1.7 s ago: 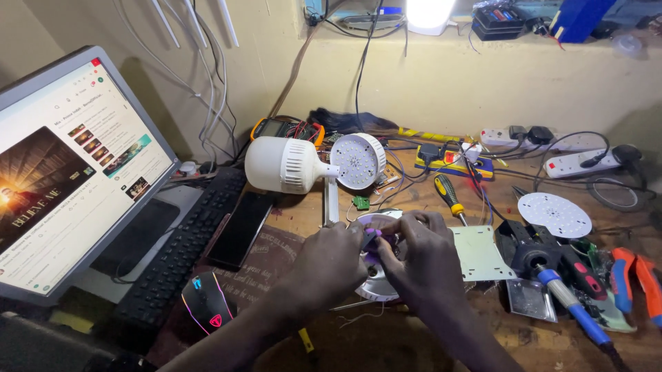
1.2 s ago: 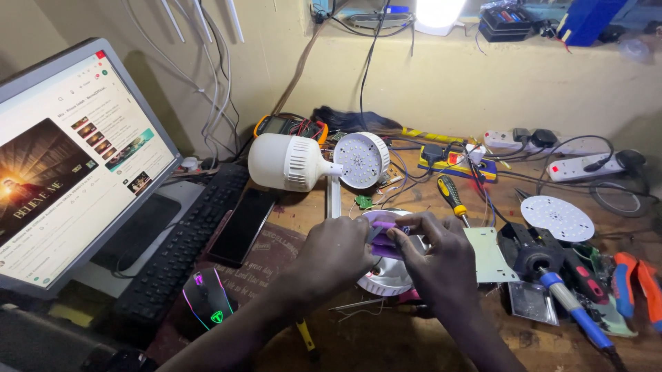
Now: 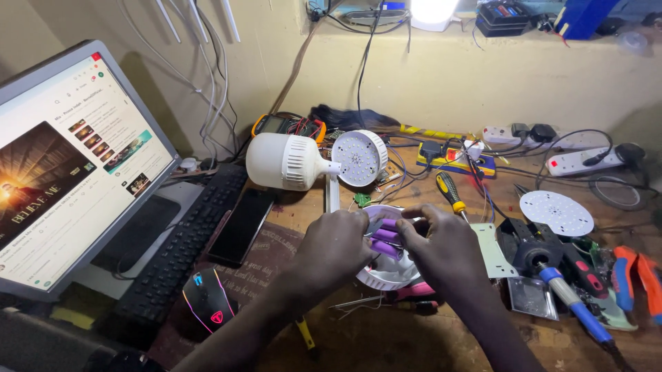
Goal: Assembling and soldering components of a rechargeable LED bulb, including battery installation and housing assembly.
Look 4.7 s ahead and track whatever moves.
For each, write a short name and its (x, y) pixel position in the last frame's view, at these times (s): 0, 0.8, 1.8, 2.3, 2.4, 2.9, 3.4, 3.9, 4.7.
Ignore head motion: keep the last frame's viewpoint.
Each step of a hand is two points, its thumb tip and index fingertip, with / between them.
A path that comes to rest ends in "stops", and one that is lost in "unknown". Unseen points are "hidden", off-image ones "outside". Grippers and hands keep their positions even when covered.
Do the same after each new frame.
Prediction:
white round bulb housing: (386, 249) (387, 277) (388, 265) (373, 254) stops
purple battery pack: (385, 238) (381, 264) (376, 256) (369, 251) (368, 254) (367, 254) (372, 259) (370, 248) (367, 249)
left hand: (370, 243)/(364, 234) (380, 275)/(383, 241) (370, 276)/(366, 226) (368, 269)/(360, 221) (362, 266)/(354, 219) (365, 263)/(348, 219) (355, 264)/(364, 216) (359, 261)/(362, 215) (359, 257)/(366, 231)
right hand: (402, 222)/(404, 216) (384, 284)/(376, 236) (370, 259)/(377, 243) (356, 239)/(369, 237) (357, 242)/(365, 233) (367, 250)/(361, 230) (375, 286)/(350, 238) (375, 277)/(351, 222) (385, 271)/(366, 229)

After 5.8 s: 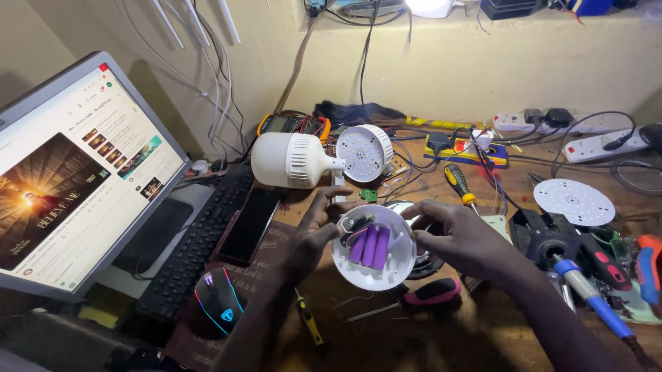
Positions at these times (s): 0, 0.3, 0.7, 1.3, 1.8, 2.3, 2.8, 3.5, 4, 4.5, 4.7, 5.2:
white round bulb housing: (373, 248) (373, 239) (376, 243) (369, 239) (370, 239) (371, 241) (372, 239) (357, 228) stops
purple battery pack: (369, 246) (368, 237) (370, 239) (363, 241) (365, 241) (366, 243) (364, 238) (355, 224) stops
small brass and black screwdriver: (422, 316) (422, 316) (422, 316) (422, 316) (422, 316) (422, 316) (422, 316) (422, 316) (444, 268) (387, 229) (382, 229) (380, 235)
left hand: (339, 232)/(351, 190) (349, 228)/(358, 196) (352, 213)/(366, 191) (351, 230)/(360, 189) (367, 222)/(365, 205) (361, 237)/(368, 203) (350, 238)/(358, 188) (346, 228)/(351, 200) (344, 226)/(358, 207) (345, 226)/(358, 201) stops
right hand: (412, 238)/(397, 221) (414, 237)/(401, 213) (391, 226)/(388, 214) (380, 229)/(371, 215) (383, 235)/(380, 229) (384, 224)/(377, 219) (382, 252)/(382, 243) (441, 280)/(433, 280) (438, 271)/(429, 266) (388, 229)/(388, 228) (384, 230)/(384, 230) (388, 243)/(378, 235)

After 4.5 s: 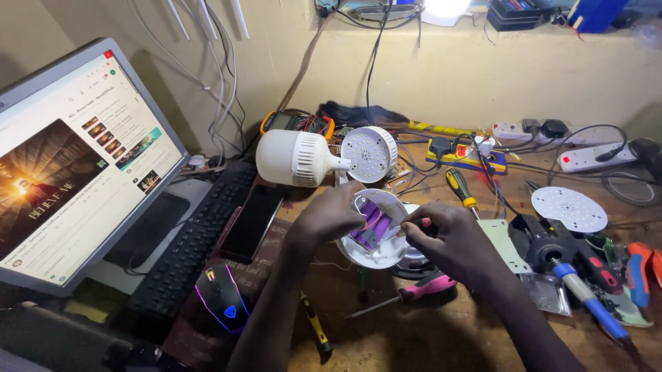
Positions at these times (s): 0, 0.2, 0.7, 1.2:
small brass and black screwdriver: (412, 227) (407, 228) (406, 233) (429, 234)
right hand: (405, 228)/(404, 228) (401, 229)/(399, 229) (404, 242)/(395, 234) (431, 253)/(423, 241)

